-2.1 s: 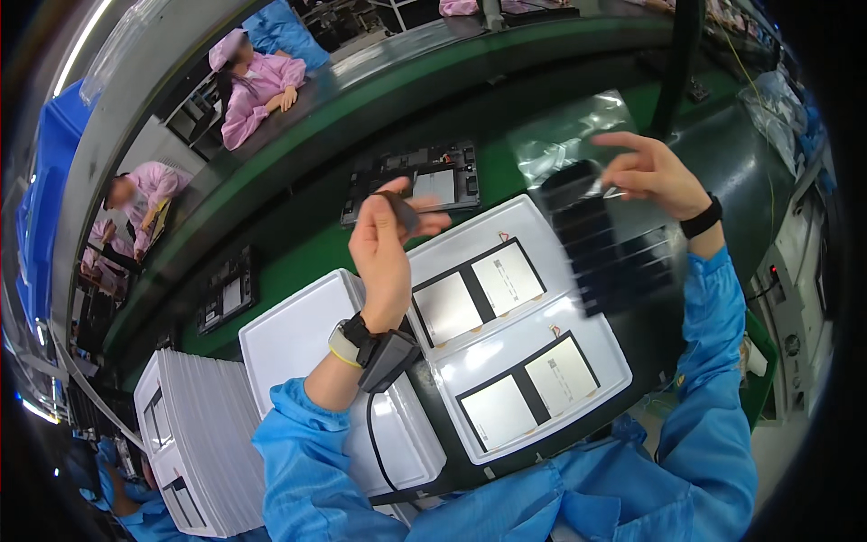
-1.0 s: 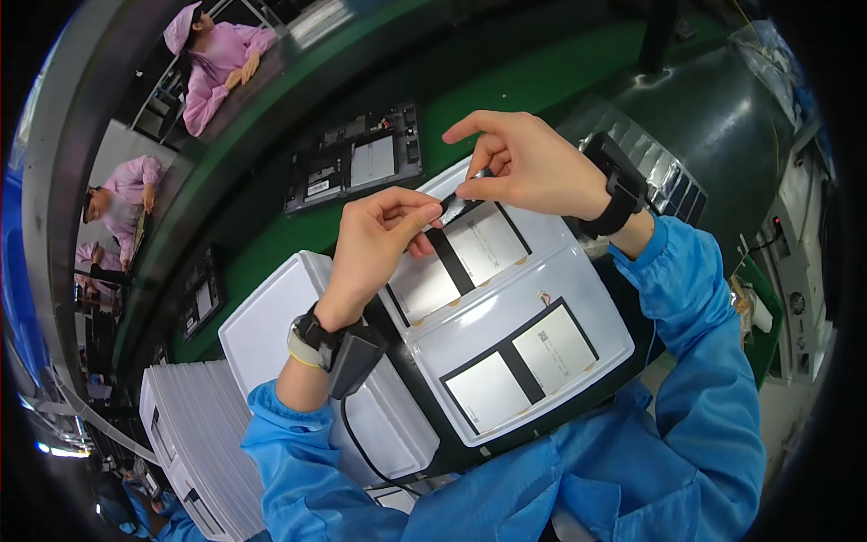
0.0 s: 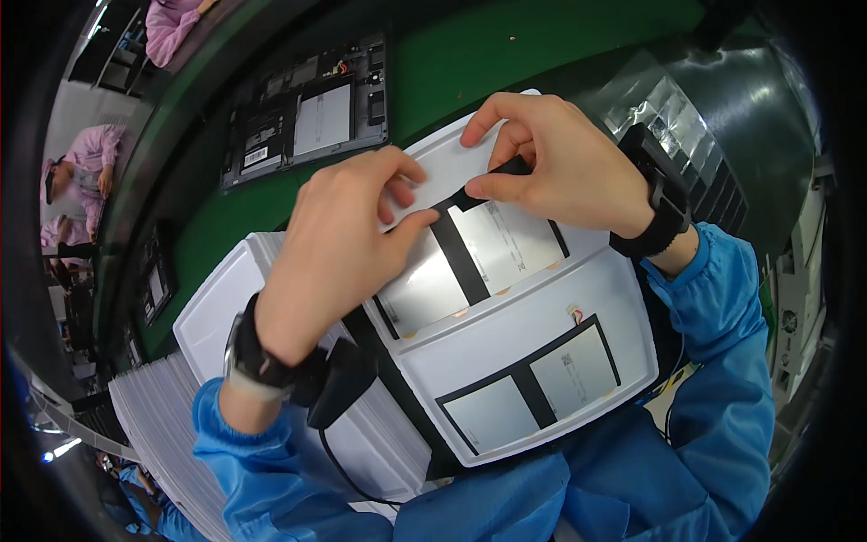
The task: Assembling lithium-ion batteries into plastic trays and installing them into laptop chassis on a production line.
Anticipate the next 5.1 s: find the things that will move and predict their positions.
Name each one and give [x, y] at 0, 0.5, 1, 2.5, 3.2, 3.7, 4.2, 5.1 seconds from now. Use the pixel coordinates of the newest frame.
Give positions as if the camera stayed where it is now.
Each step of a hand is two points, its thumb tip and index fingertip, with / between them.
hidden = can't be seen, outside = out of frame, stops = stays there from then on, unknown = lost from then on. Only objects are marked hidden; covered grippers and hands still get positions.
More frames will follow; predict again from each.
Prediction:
black tape strip: [477, 192] [471, 195] [470, 191] [476, 190] [476, 189] [488, 181] [487, 184] [502, 190]
left hand: [429, 214]/[422, 188] [433, 251]/[436, 218] [438, 256]/[438, 215] [439, 258]/[447, 198] [442, 259]/[451, 211] [453, 263]/[462, 213] stops
right hand: [482, 185]/[478, 146] [480, 191]/[484, 152] [493, 188]/[481, 140] [485, 191]/[486, 142] [492, 191]/[481, 139] [491, 192]/[483, 138] [509, 183]/[507, 131] [528, 254]/[514, 176]

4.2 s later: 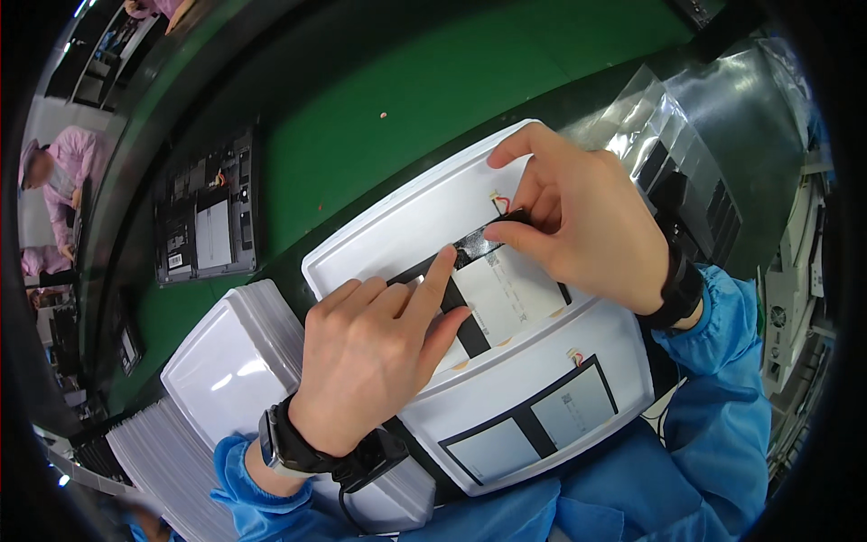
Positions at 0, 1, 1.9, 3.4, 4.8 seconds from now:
clear sheet of black tape strips: [671, 156] [671, 156] [658, 176] [683, 87] [679, 136]
black tape strip: hidden hidden hidden [607, 476] [559, 370]
left hand: [447, 317]/[450, 255] [447, 308]/[448, 254] [552, 268]/[581, 220] [562, 530]/[730, 134] [507, 430]/[520, 401]
right hand: [504, 223]/[503, 163] [526, 299]/[511, 216] [682, 104]/[673, 104] [683, 161]/[743, 83] [571, 366]/[581, 322]

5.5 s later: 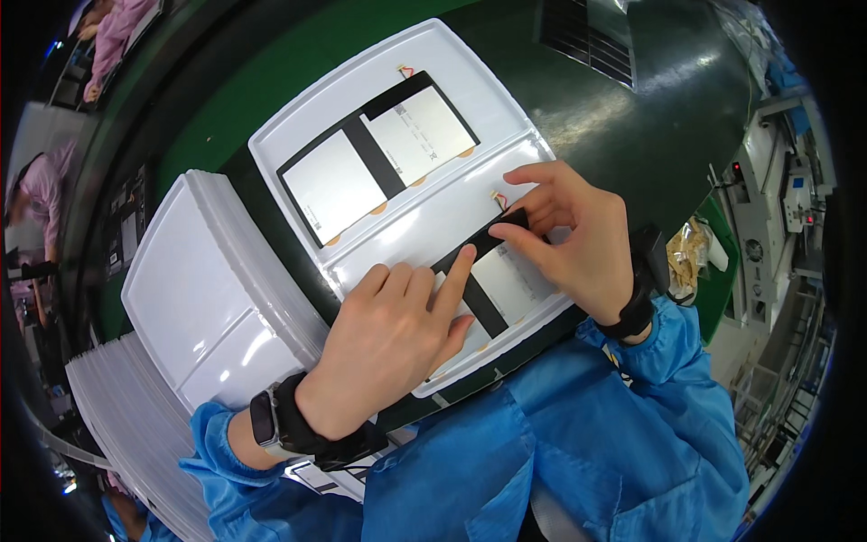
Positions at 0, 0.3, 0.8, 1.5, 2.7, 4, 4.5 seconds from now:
white plastic tray with two batteries: [433, 198] [433, 198] [433, 198] [427, 196] [122, 446] [134, 474] [134, 474]
left hand: [458, 321]/[470, 252] [455, 324]/[470, 252] [455, 326]/[471, 253] [398, 293]/[387, 255] [116, 490]/[106, 477] [188, 315]/[166, 273] [298, 317]/[263, 281]
right hand: [502, 230]/[511, 184] [503, 231]/[515, 186] [526, 231]/[529, 175] [548, 183]/[548, 149] [186, 511]/[128, 464] [663, 136]/[668, 113] [566, 188]/[550, 139]

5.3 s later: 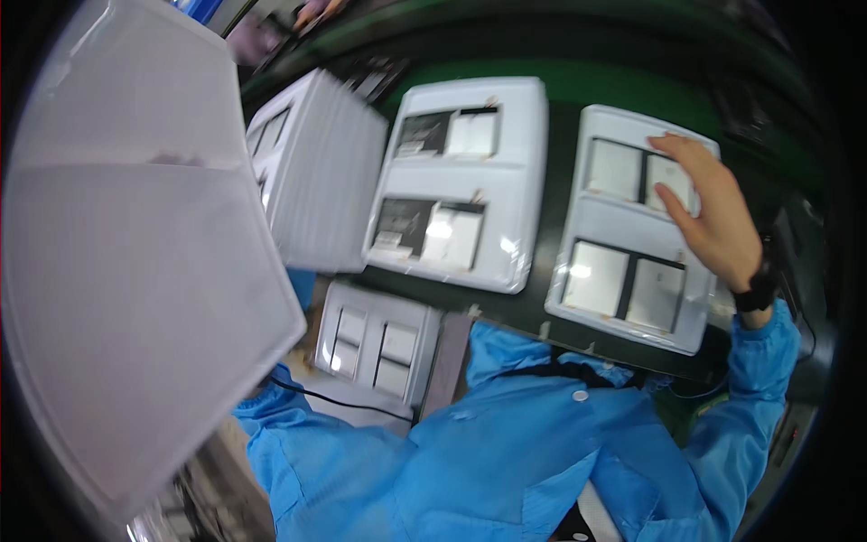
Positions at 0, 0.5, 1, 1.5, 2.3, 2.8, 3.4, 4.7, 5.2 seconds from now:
empty white plastic tray: [142, 244] [241, 383] [306, 438] [291, 361] [291, 361] [291, 361] [291, 361] [291, 361] hidden
silver and black battery: [450, 134] [450, 134] [450, 134] [450, 134] [461, 107] [650, 117] [652, 115] [640, 105] [620, 51]
left hand: [197, 172]/[188, 158] [232, 401]/[227, 394] [297, 464]/[294, 457] [327, 359]/[320, 341] [449, 129]/[438, 91] [662, 124]/[652, 103] [660, 125]/[645, 105] [673, 139]/[626, 70] [621, 83]/[610, 59]
right hand: [669, 191]/[661, 145] [662, 209]/[649, 171] unknown

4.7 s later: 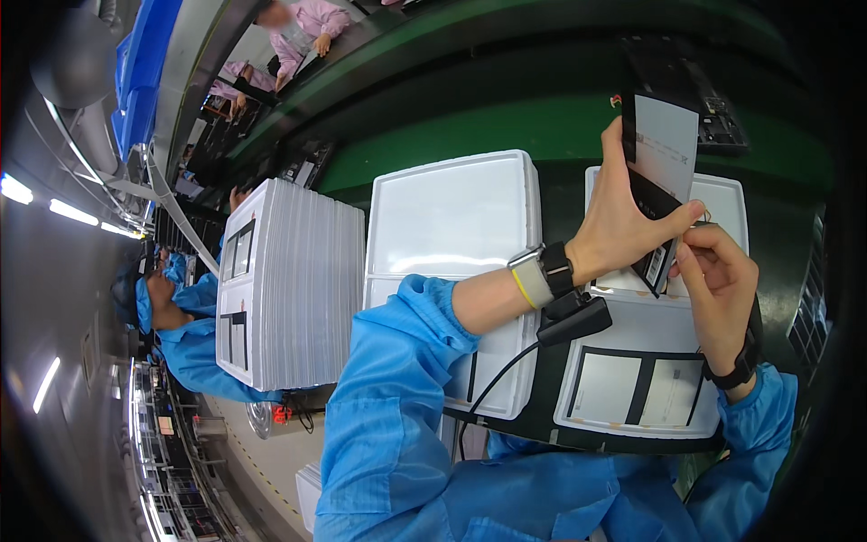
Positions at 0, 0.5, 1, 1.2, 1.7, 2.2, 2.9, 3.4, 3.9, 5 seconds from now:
silver and black battery: [658, 190] [653, 123] [663, 156] [648, 175] [681, 215] [770, 301] [750, 231] [746, 233] [791, 146] [629, 81]
black laptop chassis: [684, 88] [684, 88] [684, 88] [684, 88] [684, 88] [684, 88] [603, 104] [628, 87] [647, 78] [631, 76]
tan adhesive backing paper: hidden [662, 198] [640, 242] [673, 253] hidden hidden hidden hidden hidden hidden
left hand: [697, 215]/[629, 115] [631, 156]/[608, 104] [615, 145]/[610, 99] [569, 106]/[653, 127] [629, 136]/[682, 168] [678, 295]/[738, 193] [585, 50]/[567, 40] [575, 73]/[537, 90] [661, 101]/[638, 84] [561, 119]/[566, 48]
right hand: [678, 254]/[677, 240] [692, 201]/[690, 194] [649, 271]/[653, 253] [704, 265]/[708, 254] unknown

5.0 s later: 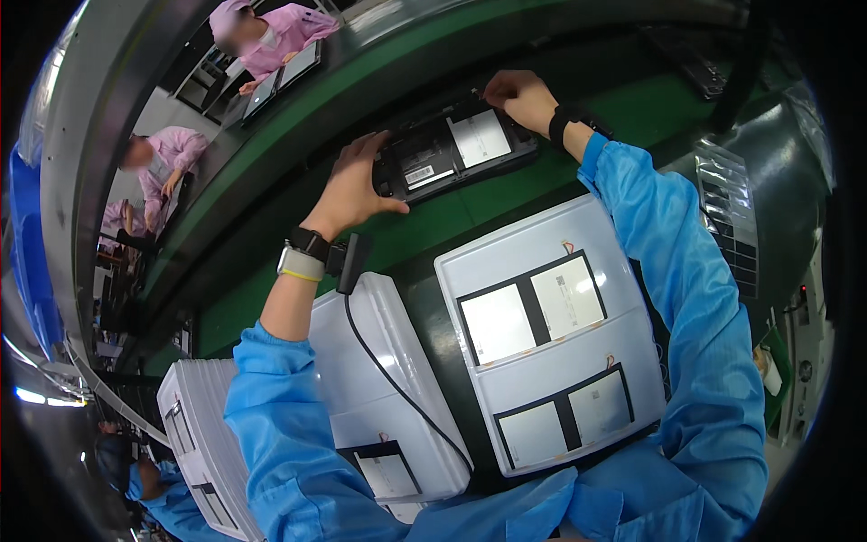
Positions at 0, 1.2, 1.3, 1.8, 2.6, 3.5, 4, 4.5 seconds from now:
silver and black battery: [451, 150] [428, 168] [425, 168] [399, 231] stops
silver and black battery: [373, 472] [373, 472] [373, 472] [373, 472] [398, 342] [487, 217] [480, 217] [466, 201]
black laptop chassis: [451, 146] [424, 161] [424, 159] [395, 218] stops
tan adhesive backing paper: hidden hidden hidden hidden hidden hidden [514, 181] [513, 227]
left hand: [402, 209]/[387, 134] [415, 214]/[400, 160] [423, 205]/[401, 155] [377, 255]/[369, 226] [395, 343]/[369, 312] [485, 201]/[469, 193] [519, 217]/[472, 177] [493, 198]/[453, 173]
right hand: [491, 98]/[487, 95] [455, 200]/[436, 140] [449, 195]/[436, 147] [459, 183]/[447, 141] [520, 298]/[495, 258] [532, 205]/[529, 181] [543, 188]/[542, 163] [524, 224]/[519, 194]

